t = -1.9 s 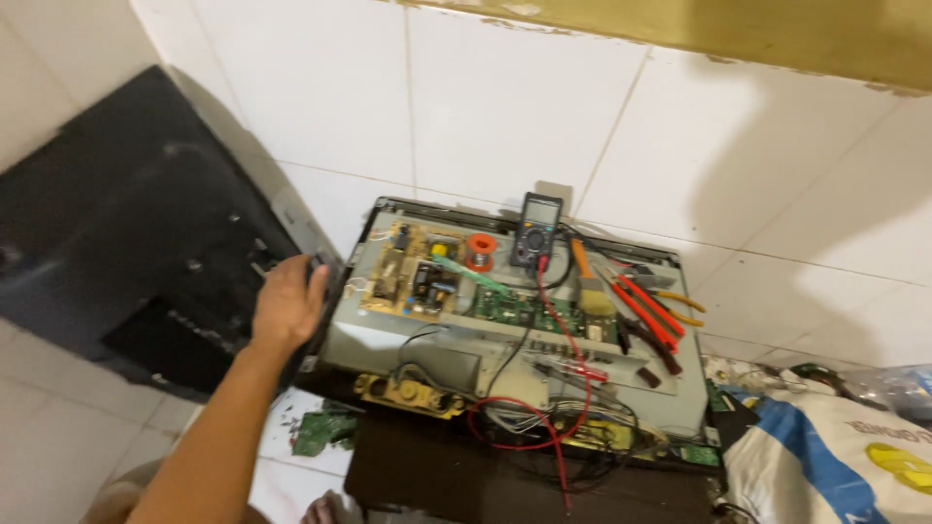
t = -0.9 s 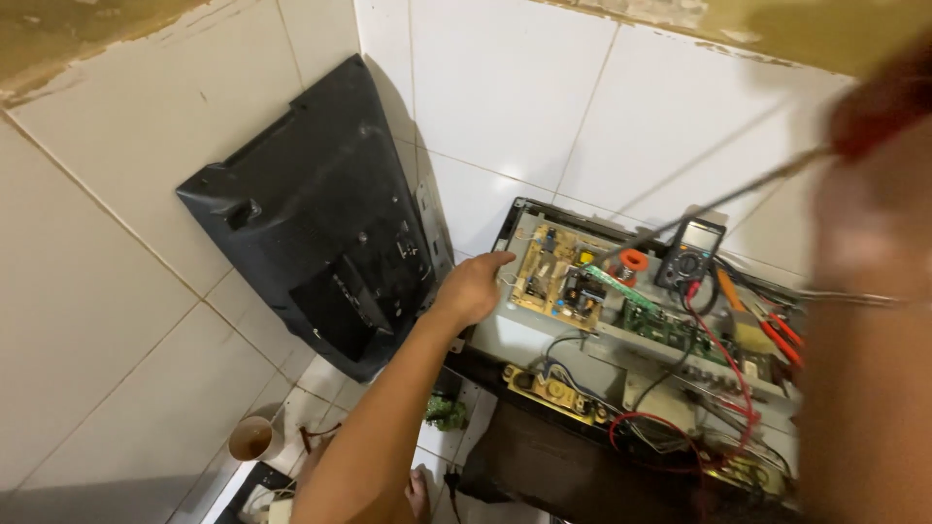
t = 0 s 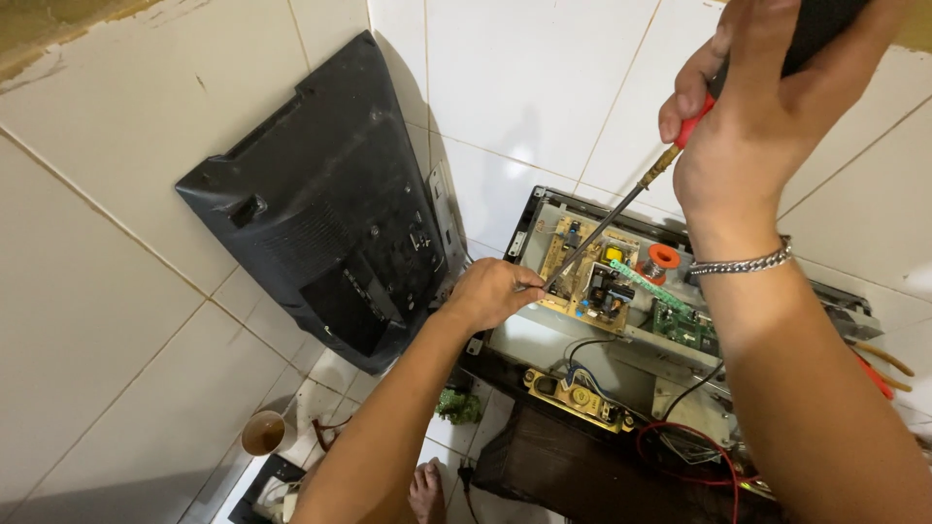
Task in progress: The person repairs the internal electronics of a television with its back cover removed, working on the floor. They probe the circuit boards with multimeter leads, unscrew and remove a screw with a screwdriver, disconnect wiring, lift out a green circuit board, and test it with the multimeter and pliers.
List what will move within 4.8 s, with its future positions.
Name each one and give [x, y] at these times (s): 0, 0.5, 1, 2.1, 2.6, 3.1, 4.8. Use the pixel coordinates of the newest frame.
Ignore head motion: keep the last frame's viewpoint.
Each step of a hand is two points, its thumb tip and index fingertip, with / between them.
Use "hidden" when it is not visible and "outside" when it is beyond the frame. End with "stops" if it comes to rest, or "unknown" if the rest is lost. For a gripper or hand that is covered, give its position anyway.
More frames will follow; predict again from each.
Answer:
long screwdriver with red and black handle: [663, 162] [622, 141] [625, 147] hidden [616, 136] [624, 130] [638, 128]
left hand: [538, 297]/[539, 287] [510, 277]/[496, 261] [527, 272]/[490, 286] [524, 279]/[478, 295] [524, 278]/[480, 298] [511, 260]/[478, 264] [543, 308]/[529, 288]
right hand: outside outside [716, 23]/[668, 40] unknown

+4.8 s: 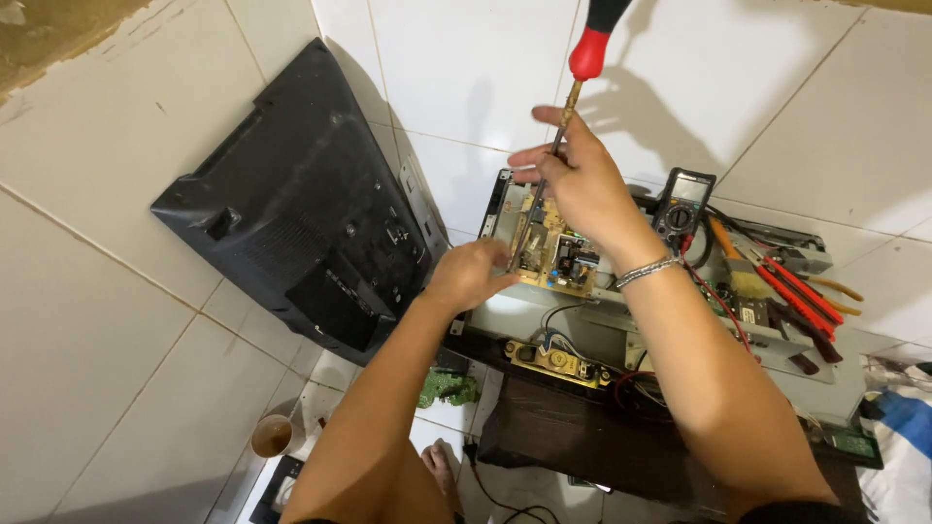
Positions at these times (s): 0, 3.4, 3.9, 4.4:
long screwdriver with red and black handle: [572, 96] hidden hidden [923, 46]
left hand: [518, 277]/[504, 261] [637, 321]/[638, 318] [643, 310]/[632, 309] [509, 188]/[521, 175]

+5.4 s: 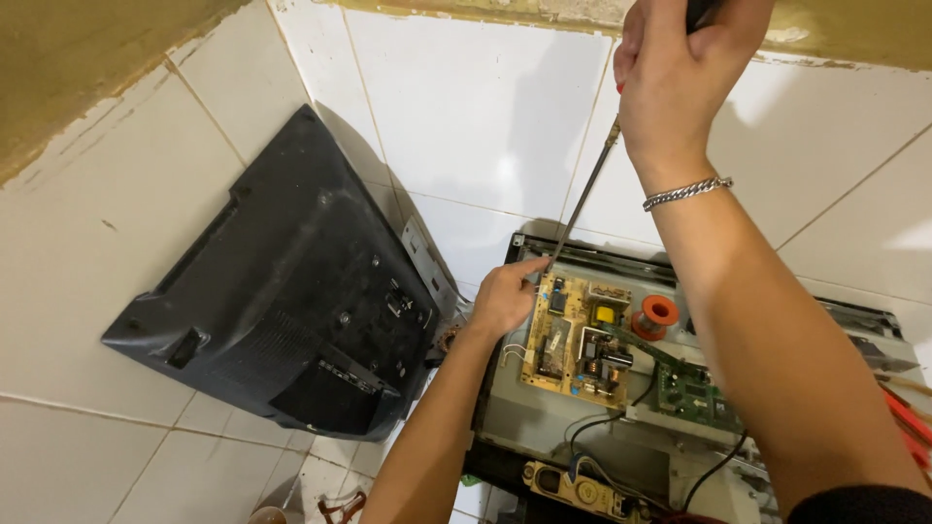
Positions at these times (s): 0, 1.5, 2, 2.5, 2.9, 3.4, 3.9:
long screwdriver with red and black handle: [613, 134] [561, 135] [547, 95] [578, 121] [535, 86] [559, 98] [587, 100]
left hand: [519, 293]/[546, 264] [550, 276]/[499, 268] [545, 278]/[510, 268] [566, 210]/[559, 178] [545, 180]/[535, 168] [557, 206]/[552, 196] [564, 246]/[540, 237]
right hand: outside [579, 30]/[542, 57] outside/[562, 38] outside/[569, 21] [531, 123]/[533, 117] [554, 138]/[564, 129] [569, 155]/[566, 118]

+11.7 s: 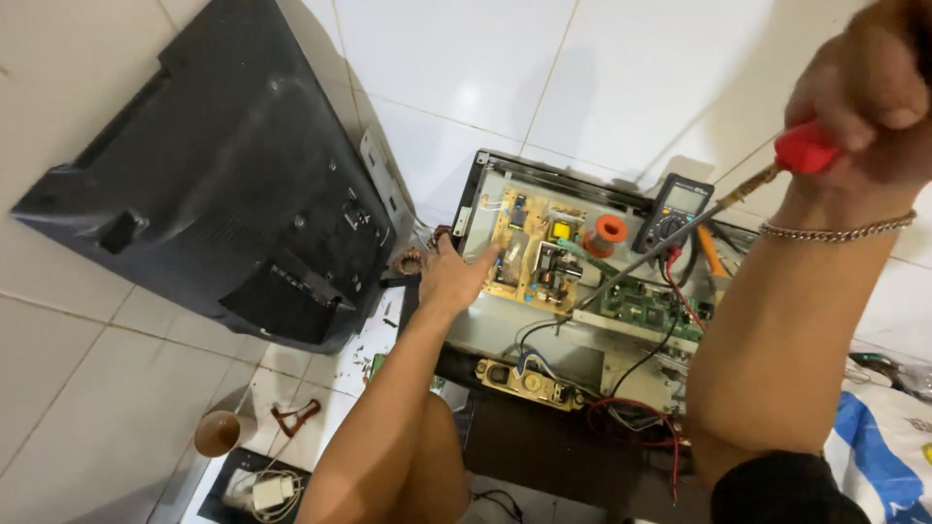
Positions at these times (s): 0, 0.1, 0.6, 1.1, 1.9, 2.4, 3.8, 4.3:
long screwdriver with red and black handle: hidden [757, 202] [799, 178] [773, 164] [724, 137] [754, 162] hidden hidden
left hand: [497, 246]/[442, 236] [496, 240]/[445, 225] [644, 257]/[676, 244] [649, 262]/[642, 251] [639, 265]/[621, 261] [597, 274]/[612, 254] [359, 377]/[353, 384] [354, 365]/[349, 378]

